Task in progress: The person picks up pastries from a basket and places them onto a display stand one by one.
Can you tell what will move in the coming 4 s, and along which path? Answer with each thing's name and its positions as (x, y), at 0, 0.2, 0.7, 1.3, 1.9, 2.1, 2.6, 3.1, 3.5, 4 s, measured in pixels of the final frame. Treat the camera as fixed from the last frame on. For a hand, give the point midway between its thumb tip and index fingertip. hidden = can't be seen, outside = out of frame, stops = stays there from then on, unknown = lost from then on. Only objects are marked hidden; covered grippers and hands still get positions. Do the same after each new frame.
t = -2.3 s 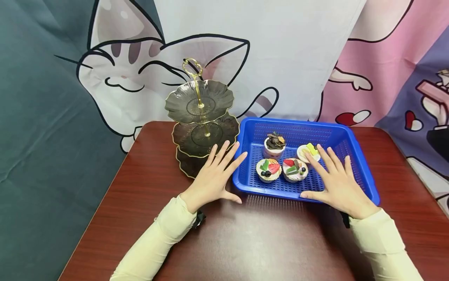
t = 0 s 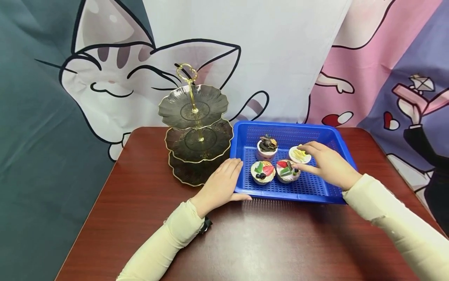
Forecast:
cream cake with yellow topping: (299, 155) (299, 155) (299, 155) (298, 155) (298, 156) (299, 156) (301, 154) (304, 152) (303, 147) (297, 136)
right hand: (296, 158) (300, 153) (303, 151) (300, 155) (300, 156) (300, 156) (303, 154) (308, 150) (309, 144) (304, 132)

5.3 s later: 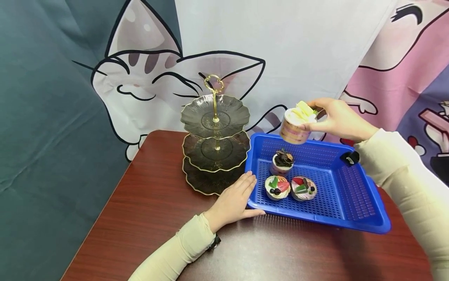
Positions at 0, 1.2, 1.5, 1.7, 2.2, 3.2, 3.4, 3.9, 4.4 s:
cream cake with yellow topping: (298, 124) (244, 94) (233, 95) (228, 99) (223, 98) stops
right hand: (302, 119) (246, 86) (233, 92) (227, 95) (221, 93) (224, 88) (235, 84) (262, 94) (282, 128)

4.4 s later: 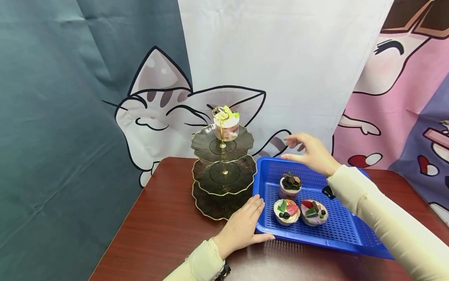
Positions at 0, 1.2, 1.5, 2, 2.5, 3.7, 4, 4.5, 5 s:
chocolate-topped cream cake: (290, 187) (290, 187) (290, 187) (290, 185) (290, 186) (297, 172) (296, 168) (291, 157) (285, 147)
right hand: (283, 148) (297, 179) (296, 181) (293, 186) (292, 186) (301, 170) (300, 165) (296, 154) (290, 144)

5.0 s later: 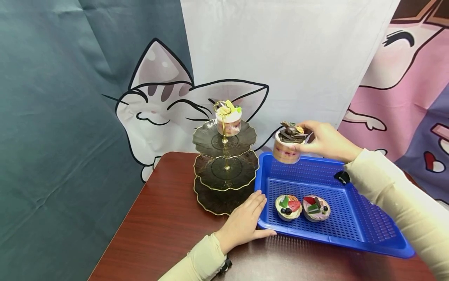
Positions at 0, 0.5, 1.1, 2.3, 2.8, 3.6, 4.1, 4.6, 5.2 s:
chocolate-topped cream cake: (289, 144) (281, 133) (255, 127) (228, 138) stops
right hand: (293, 140) (285, 129) (259, 123) (227, 134) (228, 134) (227, 133) (231, 132) (245, 131) (274, 151)

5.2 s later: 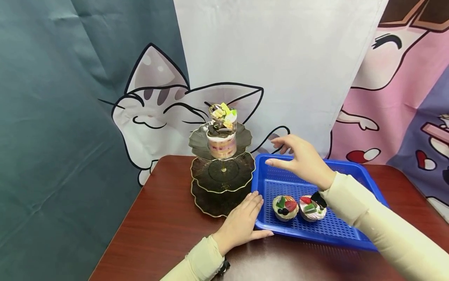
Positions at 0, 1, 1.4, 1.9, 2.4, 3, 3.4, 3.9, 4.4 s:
yellow cupcake with strawberries and blueberries: (285, 208) (285, 208) (285, 208) (285, 208) (284, 207) (285, 207) (285, 207) (285, 205) (287, 194)
right hand: (269, 152) (289, 180) (289, 188) (289, 197) (287, 206) (286, 210) (285, 209) (288, 205) (291, 193)

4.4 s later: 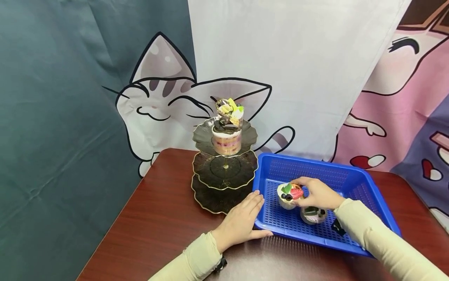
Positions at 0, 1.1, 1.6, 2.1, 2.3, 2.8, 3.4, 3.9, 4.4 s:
yellow cupcake with strawberries and blueberries: (290, 195) (277, 158) (259, 159) (237, 165) (228, 167) (221, 168) stops
right hand: (293, 195) (280, 157) (261, 158) (240, 167) (228, 164) (222, 168) (220, 164) (219, 162) (221, 160)

